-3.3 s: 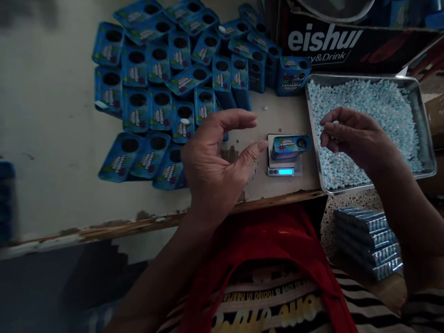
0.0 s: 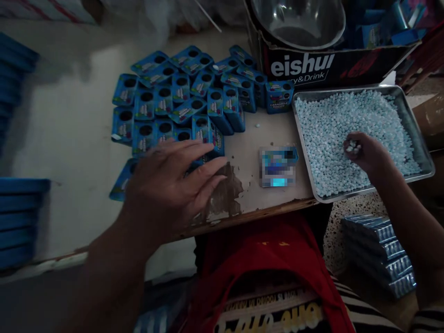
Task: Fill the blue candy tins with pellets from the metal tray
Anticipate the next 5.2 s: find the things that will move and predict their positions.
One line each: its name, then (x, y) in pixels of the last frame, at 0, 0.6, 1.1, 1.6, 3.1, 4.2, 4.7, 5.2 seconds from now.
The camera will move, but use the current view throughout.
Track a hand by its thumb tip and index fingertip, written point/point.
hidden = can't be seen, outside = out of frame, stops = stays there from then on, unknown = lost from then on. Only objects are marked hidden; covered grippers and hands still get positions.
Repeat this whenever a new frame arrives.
left hand: (221, 181)/(230, 165) (261, 180)/(261, 159) (241, 181)/(242, 158) (241, 182)/(242, 161) (274, 148)/(273, 143) (241, 168)/(241, 163) (237, 168)/(238, 162) (247, 178)/(248, 171)
right hand: (345, 133)/(348, 142) (306, 155)/(308, 153) (297, 152)/(284, 157) (293, 153)/(279, 154) (326, 175)/(319, 162) (300, 155)/(290, 157) (289, 148)/(289, 145) (308, 167)/(303, 168)

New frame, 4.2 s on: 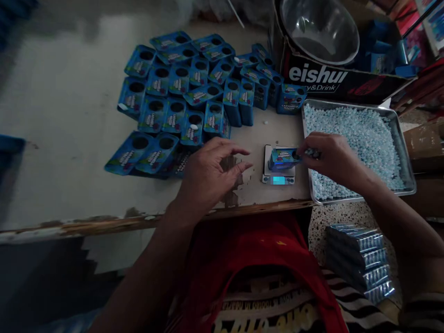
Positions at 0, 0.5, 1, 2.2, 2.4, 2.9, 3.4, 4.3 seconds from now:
blue candy tin: (285, 157) (285, 157) (285, 157) (287, 158) (312, 157) (322, 147) (306, 151) (280, 158)
left hand: (250, 160)/(250, 155) (246, 160)/(247, 154) (251, 172)/(253, 165) (285, 162)/(282, 151) (304, 157)/(310, 152) (319, 149)/(323, 140) unknown
right hand: (306, 157)/(297, 157) (298, 149)/(298, 146) (308, 171)/(303, 171) (317, 153)/(313, 152) (324, 151)/(318, 150) (328, 154)/(331, 151) (337, 155)/(340, 150) (340, 158)/(342, 154)

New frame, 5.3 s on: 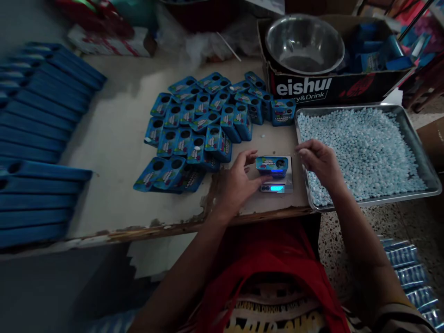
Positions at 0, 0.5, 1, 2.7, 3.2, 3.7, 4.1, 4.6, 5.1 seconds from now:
blue candy tin: (272, 166) (274, 158) outside (76, 157) stops
blue candy tin: (173, 175) (173, 175) (173, 175) (173, 175) (173, 175) (276, 162) (300, 158) (303, 152) (275, 165)
left hand: (270, 175)/(256, 151) (263, 161)/(272, 150) (36, 130)/(27, 121) unknown
right hand: (296, 149)/(296, 153) (325, 148)/(318, 140) (226, 170)/(216, 164) (325, 168)/(331, 171) (355, 138)/(358, 141) (353, 127)/(351, 136) (339, 141)/(324, 146) (327, 156)/(321, 155) (299, 161)/(286, 154)

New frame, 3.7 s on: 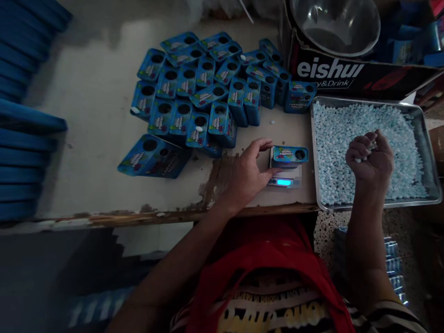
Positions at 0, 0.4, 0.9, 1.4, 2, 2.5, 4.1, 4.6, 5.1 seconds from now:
blue candy tin: (289, 155) (319, 156) (322, 149) (289, 160) (289, 162) (289, 162) outside (45, 113) (45, 113)
blue candy tin: (153, 157) (153, 157) (153, 157) (153, 157) (153, 157) (153, 157) (253, 153) (285, 156) (285, 156)
left hand: (279, 167)/(272, 141) (308, 154)/(322, 154) (314, 150)/(317, 140) (290, 168)/(281, 152) (265, 169)/(256, 145) (254, 174)/(248, 159) (34, 94)/(17, 96) unknown
right hand: (376, 129)/(372, 138) (359, 141)/(341, 145) (344, 156)/(337, 154) (318, 159)/(306, 150) (315, 149)/(310, 132) (330, 151)/(332, 145) (257, 154)/(265, 161) (317, 151)/(320, 148) (329, 168)/(328, 164)

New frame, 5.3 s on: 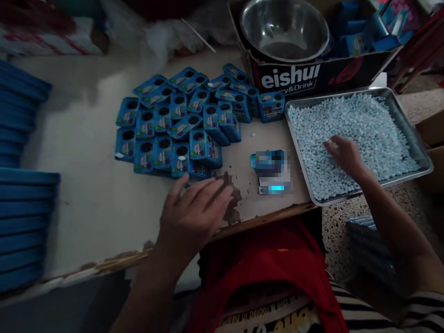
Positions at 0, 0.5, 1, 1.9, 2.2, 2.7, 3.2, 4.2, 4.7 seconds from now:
blue candy tin: (268, 162) (268, 162) (299, 150) (283, 157) (272, 167) stops
left hand: (227, 198)/(239, 189) (257, 177)/(239, 144) (299, 159)/(300, 143) (292, 161)/(281, 148) (276, 174)/(267, 158) (234, 184)/(220, 166) (247, 184)/(231, 162) (249, 182)/(240, 161) (247, 183)/(242, 166)
right hand: (325, 144)/(329, 151) (347, 134)/(337, 144) (361, 106)/(348, 124) (363, 125)/(369, 132) (323, 143)/(326, 143) (319, 148)/(320, 145) (312, 150)/(313, 150) (275, 170)/(277, 161) (268, 164)/(274, 163)

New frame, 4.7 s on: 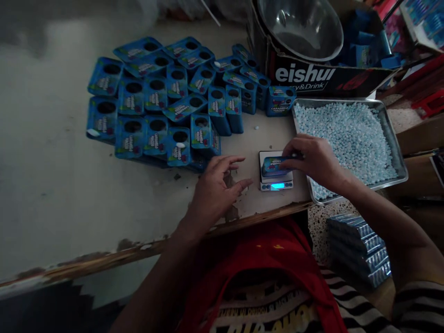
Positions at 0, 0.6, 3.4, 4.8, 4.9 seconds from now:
blue candy tin: (205, 134) (205, 134) (205, 134) (313, 133) (308, 132)
left hand: (251, 179)/(245, 160) (251, 177)/(242, 160) (199, 183)/(204, 171) (329, 139)/(331, 145) (326, 138)/(328, 143)
right hand: (277, 162)/(284, 161) (332, 154)/(339, 144) (319, 167)/(317, 161) (334, 125)/(318, 139) (329, 130)/(320, 139)

